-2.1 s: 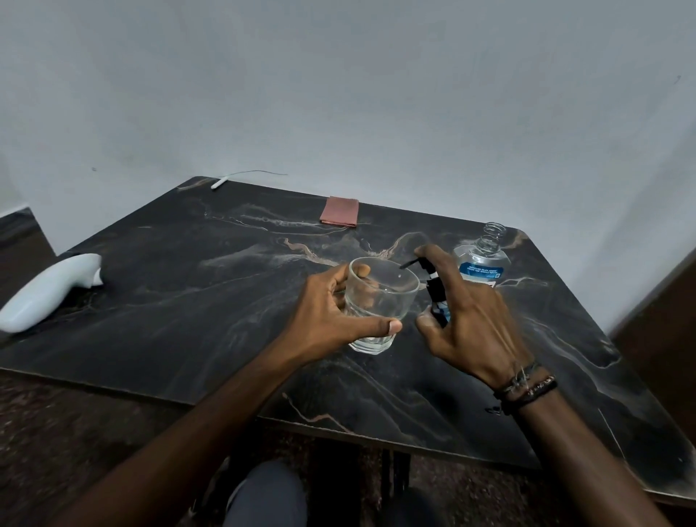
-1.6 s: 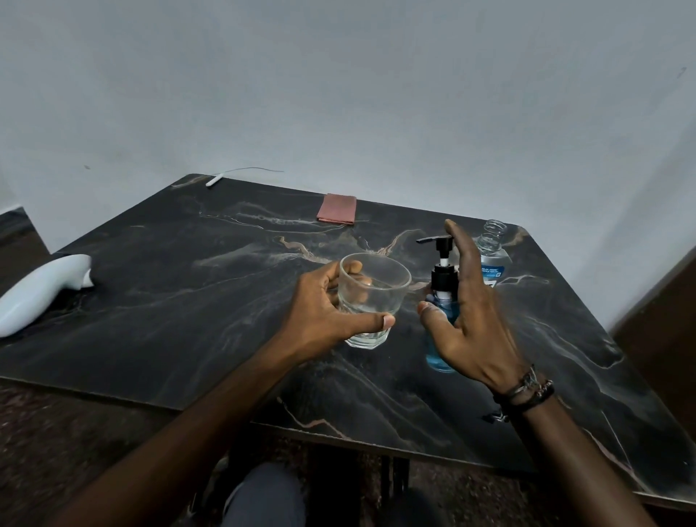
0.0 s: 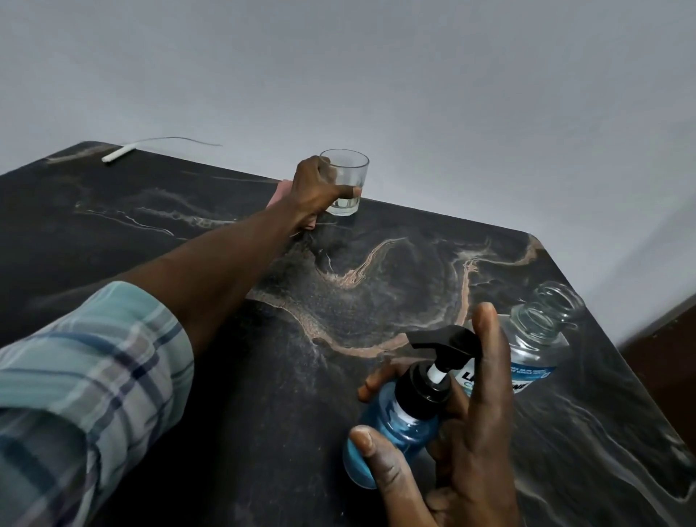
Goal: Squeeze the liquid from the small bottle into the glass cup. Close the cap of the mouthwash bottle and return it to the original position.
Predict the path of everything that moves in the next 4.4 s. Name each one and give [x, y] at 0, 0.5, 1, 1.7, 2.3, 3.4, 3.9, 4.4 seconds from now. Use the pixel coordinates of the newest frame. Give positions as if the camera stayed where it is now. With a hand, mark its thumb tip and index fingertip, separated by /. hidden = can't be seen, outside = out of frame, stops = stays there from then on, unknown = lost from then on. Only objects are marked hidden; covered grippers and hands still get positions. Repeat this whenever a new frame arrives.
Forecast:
small blue pump bottle: hidden hidden [405, 417] [394, 455] [359, 242] [387, 175] [388, 178] [388, 186]

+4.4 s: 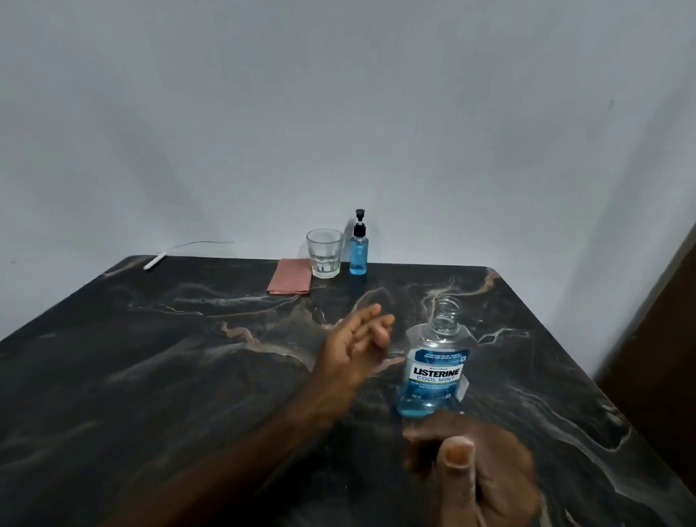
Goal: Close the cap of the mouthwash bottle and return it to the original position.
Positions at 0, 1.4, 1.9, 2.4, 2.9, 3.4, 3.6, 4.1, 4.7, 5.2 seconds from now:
Listerine mouthwash bottle: [436, 367] [398, 407] [406, 430] [402, 437] [401, 437] [393, 430] [393, 421] [392, 360] [398, 234] [389, 238]
translucent mouthwash cap: [462, 388] [457, 324] [419, 365] [397, 415] [404, 384] [380, 393] [388, 347] [395, 299] [404, 197] [390, 203]
left hand: [404, 338]/[385, 309] [397, 425]/[389, 383] [403, 438]/[401, 400] [402, 440]/[398, 403] [401, 437]/[397, 398] [394, 436]/[385, 394] [393, 427]/[382, 383] [393, 398]/[374, 338] [334, 370]/[333, 353] [337, 370]/[334, 348]
right hand: [444, 422]/[404, 438] [456, 340]/[454, 279] [433, 356]/[392, 332] [349, 378]/[459, 357] [408, 360]/[401, 337] [414, 394]/[418, 330] [422, 441]/[415, 400] [405, 369]/[398, 343] [403, 244]/[405, 236] [397, 246]/[397, 239]

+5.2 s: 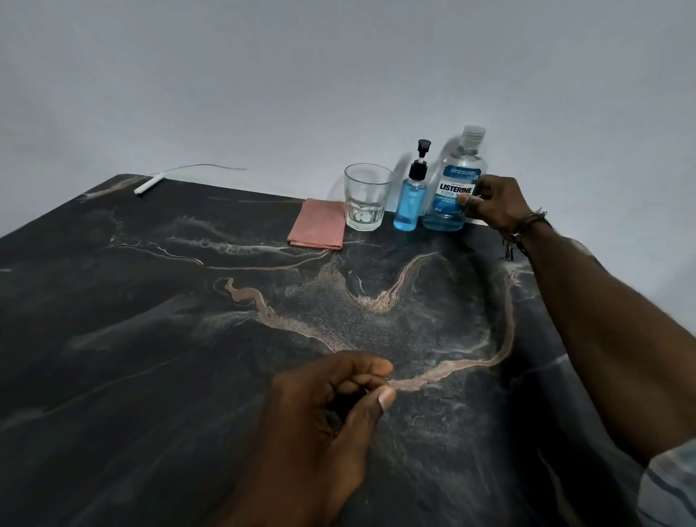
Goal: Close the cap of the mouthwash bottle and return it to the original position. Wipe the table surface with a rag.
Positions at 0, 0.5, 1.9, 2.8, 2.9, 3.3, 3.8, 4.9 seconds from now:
folded pink rag: [319, 224] [319, 224] [327, 297] [468, 349] [462, 375] [317, 375] [480, 352] [473, 267]
left hand: [393, 392]/[394, 361] [368, 367]/[360, 325] [269, 316]/[277, 289] [265, 317]/[271, 299] [263, 317]/[270, 299] [257, 313]/[264, 294] [256, 335]/[271, 302] [270, 344]/[269, 331]
right hand: [461, 201]/[462, 191] [479, 203]/[489, 208] [308, 344]/[337, 323] [427, 370]/[465, 335] [418, 407]/[458, 361] [254, 432]/[299, 357] [440, 373]/[466, 337] [434, 281]/[465, 259]

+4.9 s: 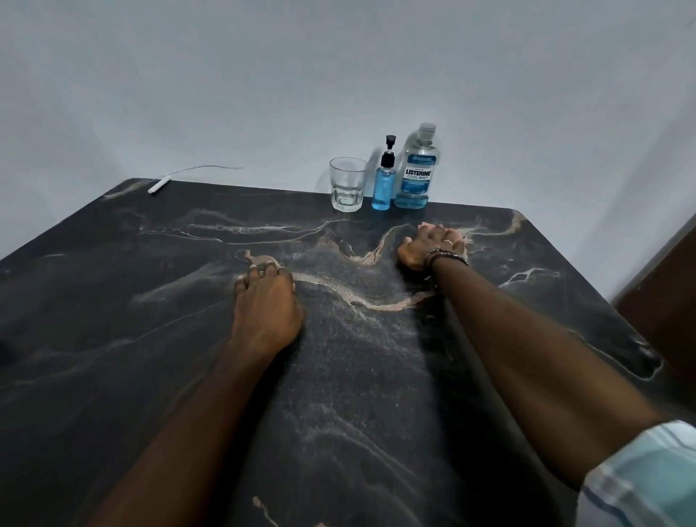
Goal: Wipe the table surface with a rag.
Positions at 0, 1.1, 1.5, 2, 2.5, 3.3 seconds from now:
folded pink rag: [435, 230] [375, 297] [378, 374] [415, 282] [330, 256] [303, 211]
right hand: [407, 242]/[429, 226] [337, 326]/[356, 290] [355, 430]/[353, 357] [375, 298]/[394, 271] [311, 260]/[324, 263] [288, 218]/[305, 212]

